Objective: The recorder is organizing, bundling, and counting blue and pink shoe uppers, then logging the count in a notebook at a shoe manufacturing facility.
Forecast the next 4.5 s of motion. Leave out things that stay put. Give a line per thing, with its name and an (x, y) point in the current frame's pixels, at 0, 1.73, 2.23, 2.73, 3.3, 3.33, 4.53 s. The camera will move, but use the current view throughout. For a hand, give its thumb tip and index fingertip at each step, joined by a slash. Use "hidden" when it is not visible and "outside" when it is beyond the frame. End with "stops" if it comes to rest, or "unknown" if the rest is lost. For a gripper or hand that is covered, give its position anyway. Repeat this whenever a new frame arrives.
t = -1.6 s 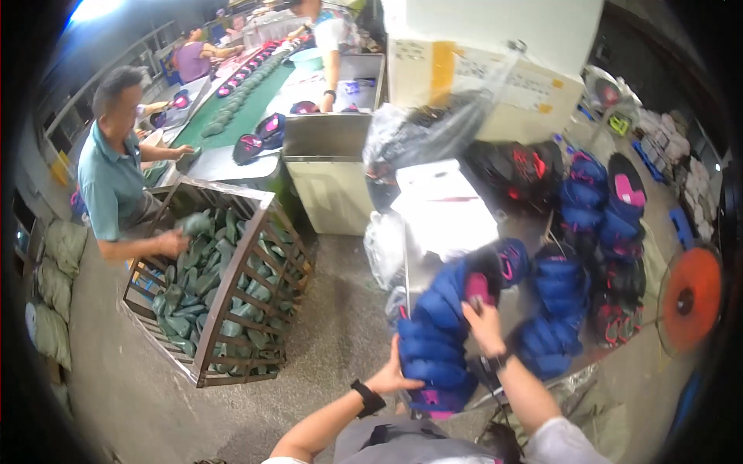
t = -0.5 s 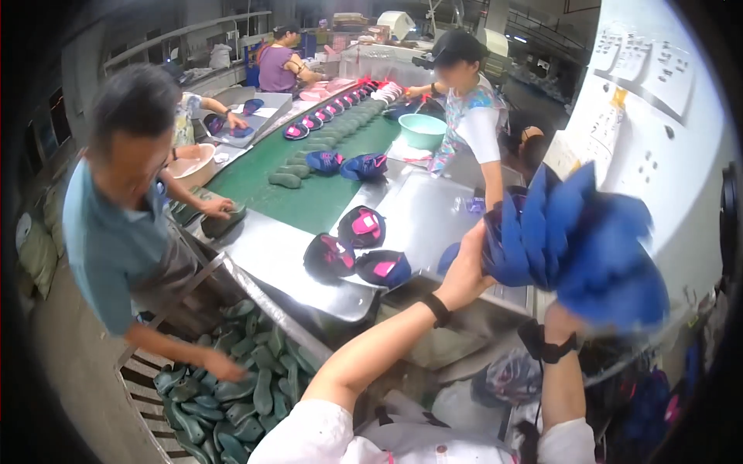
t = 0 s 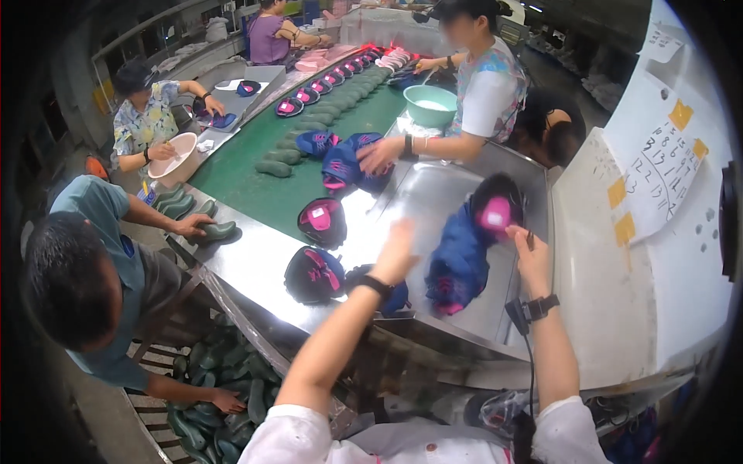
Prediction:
stack of blue shoe uppers: (468, 247) hidden hidden (482, 280) stops
small black thread snips: (529, 240) hidden hidden hidden outside outside hidden
left hand: (418, 259)/(411, 222) outside outside outside outside outside outside

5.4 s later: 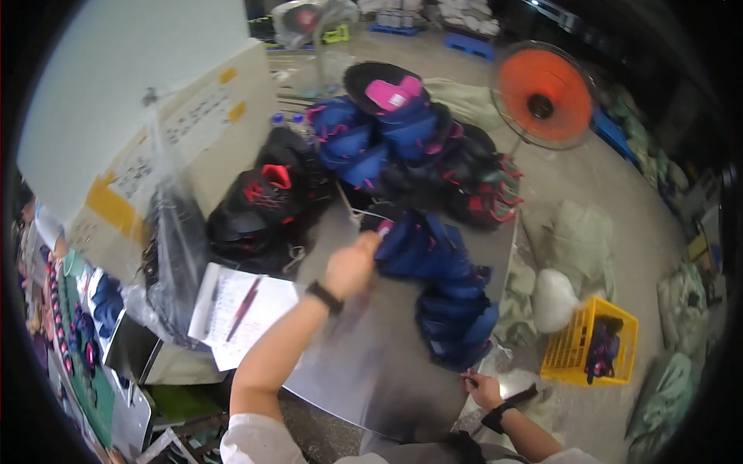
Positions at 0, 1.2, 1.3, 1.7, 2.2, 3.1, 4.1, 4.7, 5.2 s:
small black thread snips: (469, 379) outside outside hidden hidden hidden hidden hidden hidden
right hand: (466, 385)/(465, 377) outside outside unknown

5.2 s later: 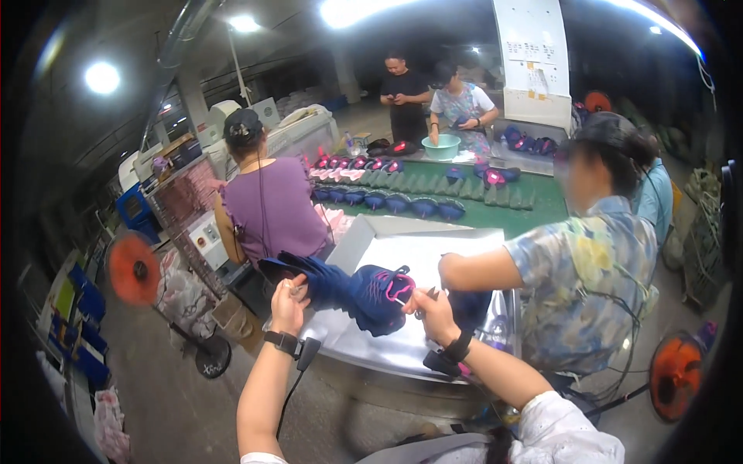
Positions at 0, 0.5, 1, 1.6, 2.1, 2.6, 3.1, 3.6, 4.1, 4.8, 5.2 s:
strung stack of blue shoe uppers: (346, 290) (403, 275) (401, 308) (404, 295) (431, 307) (431, 307) hidden hidden hidden hidden hidden
white plastic tie string: hidden hidden hidden (507, 349) outside hidden hidden hidden (708, 320) (723, 257) (696, 232)
small black thread snips: (425, 302) hidden hidden (589, 371) hidden hidden hidden hidden hidden hidden hidden
left hand: (288, 280)/(293, 282) (356, 295)/(357, 286) (434, 352)/(455, 323) (429, 303)/(442, 301) unknown
right hand: (416, 293)/(414, 308) (430, 301)/(431, 304) (478, 339)/(469, 346) (574, 365)/(572, 386) unknown

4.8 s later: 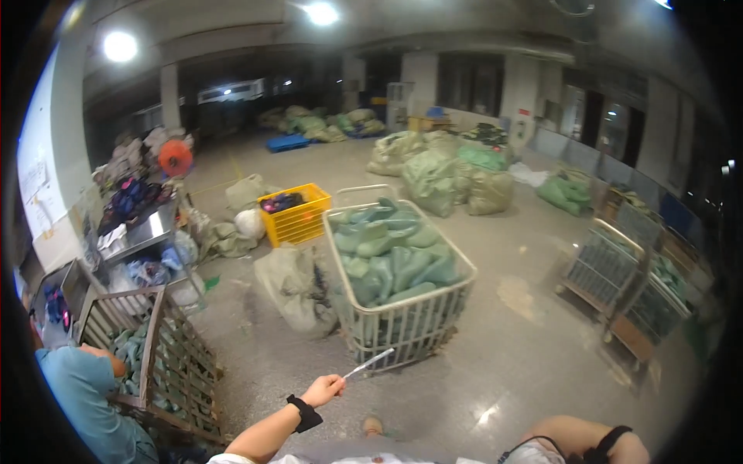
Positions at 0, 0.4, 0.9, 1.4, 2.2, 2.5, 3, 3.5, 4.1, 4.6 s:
tied bundle of blue shoe uppers: (282, 202) (282, 202) (282, 202) (282, 202) (276, 212) (273, 202) (273, 208) (279, 205) (239, 158) (158, 199)
white plastic tie string: (368, 363) (262, 338) (261, 294) (243, 249) hidden hidden hidden hidden hidden hidden
left hand: (342, 383)/(341, 392) (262, 358)/(266, 357) (256, 289)/(259, 290) (239, 233)/(241, 236) (193, 255)/(193, 260) (191, 261)/(189, 265) (192, 260)/(192, 265) (185, 248)/(185, 255) (197, 218)/(198, 221) (162, 221)/(166, 222)
right hand: (600, 353)/(613, 357) (317, 256)/(307, 258) (263, 291)/(262, 301) (253, 254)/(253, 260) (271, 232)/(272, 234) (279, 183)/(279, 185) (270, 206)/(275, 207) (284, 190)/(287, 189) (232, 129)/(229, 128) (167, 144)/(166, 143)

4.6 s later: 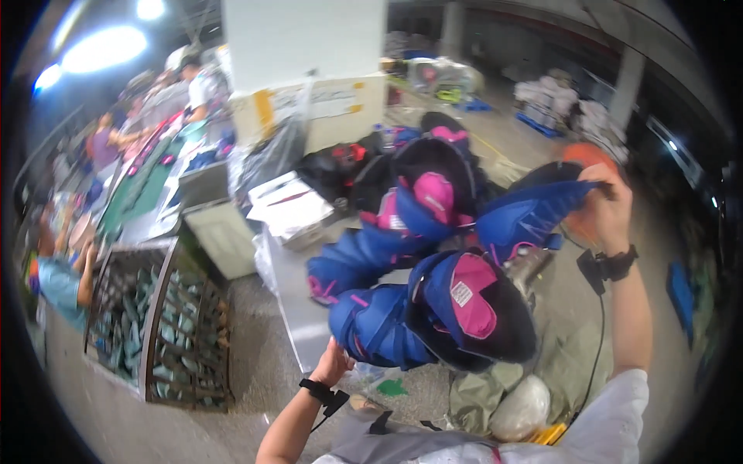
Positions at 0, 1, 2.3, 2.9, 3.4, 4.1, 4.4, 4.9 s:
tied bundle of blue shoe uppers: (430, 267) (342, 282) (366, 264) (375, 240) (380, 218) (383, 248) (382, 256) (383, 245)
white plastic tie string: hidden hidden (395, 363) (305, 267) (348, 238) (317, 254) (327, 250) hidden
left hand: (335, 336)/(356, 336) (367, 350)/(351, 329) (370, 323)/(370, 332) (369, 253)/(373, 242) (343, 246)/(350, 238) (358, 245)/(353, 249) (371, 240)/(367, 245) (367, 237)/(363, 241)
right hand: (587, 191)/(587, 181) (408, 303)/(408, 301) (431, 286)/(423, 263) (410, 247)/(406, 245) (358, 223)/(350, 227) (416, 217)/(421, 214) (410, 211)/(414, 209) (393, 241)/(396, 239)

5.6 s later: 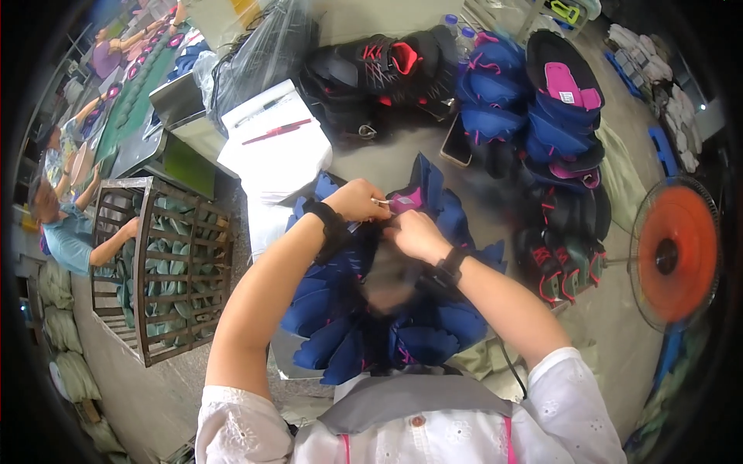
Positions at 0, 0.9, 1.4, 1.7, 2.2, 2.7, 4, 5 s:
tied bundle of blue shoe uppers: (389, 284) (381, 283) (380, 281) (365, 295) (362, 285) (321, 275) (100, 67) (148, 42)
white plastic tie string: hidden (321, 257) (336, 262) (314, 313) (216, 314) hidden hidden (147, 76)
small black thread snips: hidden (494, 199) (535, 206) hidden hidden hidden hidden hidden
left hand: (387, 214)/(382, 214) (461, 231)/(448, 217) (442, 230)/(430, 208) (376, 377)/(344, 339) (322, 356)/(300, 326) (317, 339)/(278, 294) (127, 109)/(102, 104) (151, 74)/(151, 87)
right hand: (387, 233)/(397, 234) (482, 196)/(479, 222) (544, 177)/(535, 166) (407, 328)/(401, 305) (422, 350)/(418, 347) (349, 226)/(365, 201) (94, 60)/(100, 49) (169, 76)/(170, 83)

